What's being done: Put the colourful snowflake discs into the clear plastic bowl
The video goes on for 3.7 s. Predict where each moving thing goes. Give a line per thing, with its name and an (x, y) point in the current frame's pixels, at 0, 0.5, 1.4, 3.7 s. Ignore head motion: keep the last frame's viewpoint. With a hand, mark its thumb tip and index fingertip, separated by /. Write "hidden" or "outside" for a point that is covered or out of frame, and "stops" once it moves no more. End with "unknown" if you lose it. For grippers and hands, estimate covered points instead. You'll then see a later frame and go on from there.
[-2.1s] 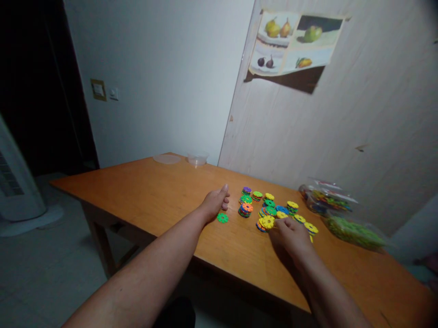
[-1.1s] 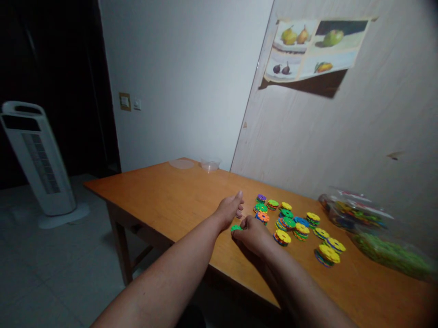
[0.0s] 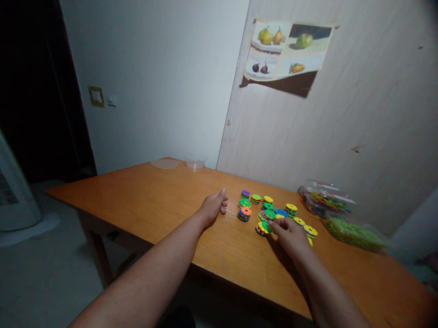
left hand: (224, 189)/(228, 201) (225, 190)/(228, 201) (224, 190)/(228, 201) (225, 198)/(218, 208)
right hand: (270, 222)/(272, 227) (261, 229)/(265, 220) (256, 230)/(261, 220) (226, 244)/(228, 253)

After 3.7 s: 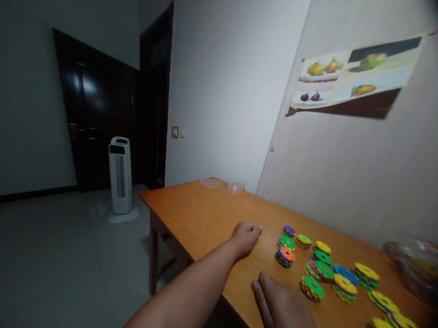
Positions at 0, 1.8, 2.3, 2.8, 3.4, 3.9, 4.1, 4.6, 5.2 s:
clear plastic bowl: (236, 186) (240, 182) (238, 182) (236, 198) (249, 252) (253, 259) stops
left hand: (262, 228)/(254, 238) (245, 189)/(241, 181) (238, 187)/(236, 186) (224, 193)/(223, 196) (226, 231)/(225, 235) (219, 186)/(223, 192) (222, 187)/(226, 193) (251, 207)/(249, 216) (257, 221)/(255, 229)

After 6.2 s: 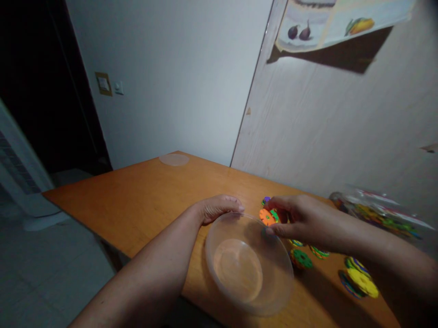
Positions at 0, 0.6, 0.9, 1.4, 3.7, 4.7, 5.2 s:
orange snowflake disc: (267, 217) (225, 252) (225, 252) (225, 252) hidden hidden hidden
blue snowflake disc: hidden hidden hidden (273, 227) (225, 253) hidden hidden
blue snowflake disc: hidden hidden hidden hidden (274, 224) (224, 253) (224, 253)
right hand: (272, 230)/(267, 219) (236, 258)/(234, 252) (246, 248)/(242, 253) (281, 235)/(275, 227) (281, 231)/(279, 226) (245, 238)/(245, 233) (278, 236)/(274, 226)

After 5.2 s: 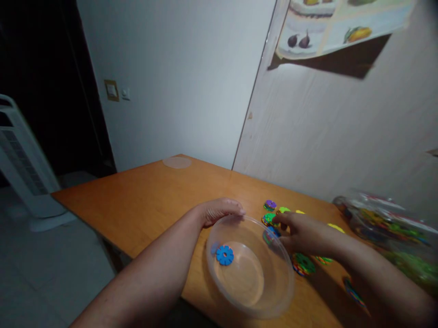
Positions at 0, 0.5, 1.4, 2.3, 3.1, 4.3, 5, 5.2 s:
blue snowflake disc: (273, 232) (258, 239) (222, 254) (226, 250) (226, 250) (226, 250) (226, 250) hidden
yellow snowflake disc: hidden hidden hidden hidden (272, 230) (273, 230) (235, 246) (228, 245)

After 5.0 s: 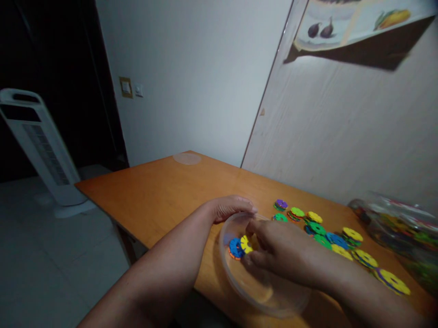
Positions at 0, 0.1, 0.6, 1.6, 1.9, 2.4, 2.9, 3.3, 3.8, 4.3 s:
yellow snowflake disc: (246, 243) (239, 242) (237, 245) (237, 245) (237, 245) hidden hidden hidden hidden hidden
red snowflake disc: hidden hidden (286, 232) (287, 215) (247, 239) (237, 247) (237, 247) (237, 247) (237, 247) hidden
green snowflake disc: hidden hidden hidden hidden hidden hidden (284, 232) (286, 228) (248, 241) (236, 246)
right hand: (253, 255)/(255, 245) (246, 253)/(248, 241) (298, 224)/(298, 223) (284, 223)/(289, 218) (252, 251)/(253, 239) (281, 221)/(283, 221) (284, 240)/(288, 235) (286, 235)/(291, 230) (252, 254)/(255, 245) (236, 261)/(250, 249)

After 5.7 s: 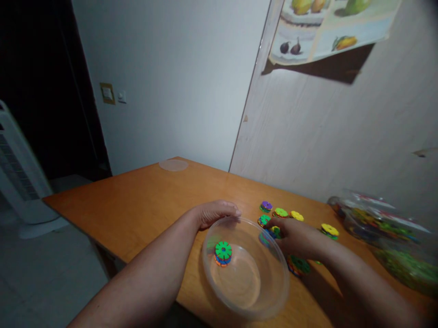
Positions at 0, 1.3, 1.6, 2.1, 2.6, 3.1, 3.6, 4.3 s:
blue snowflake disc: hidden (267, 237) (267, 237) (267, 237) (276, 224) (230, 250) (223, 251) (223, 251)
right hand: (271, 244)/(267, 232) (272, 245)/(270, 236) (273, 245)/(271, 236) (270, 246)/(272, 237) (274, 233)/(278, 225) (233, 261)/(236, 247) (278, 224)/(280, 229) (264, 245)/(272, 241)

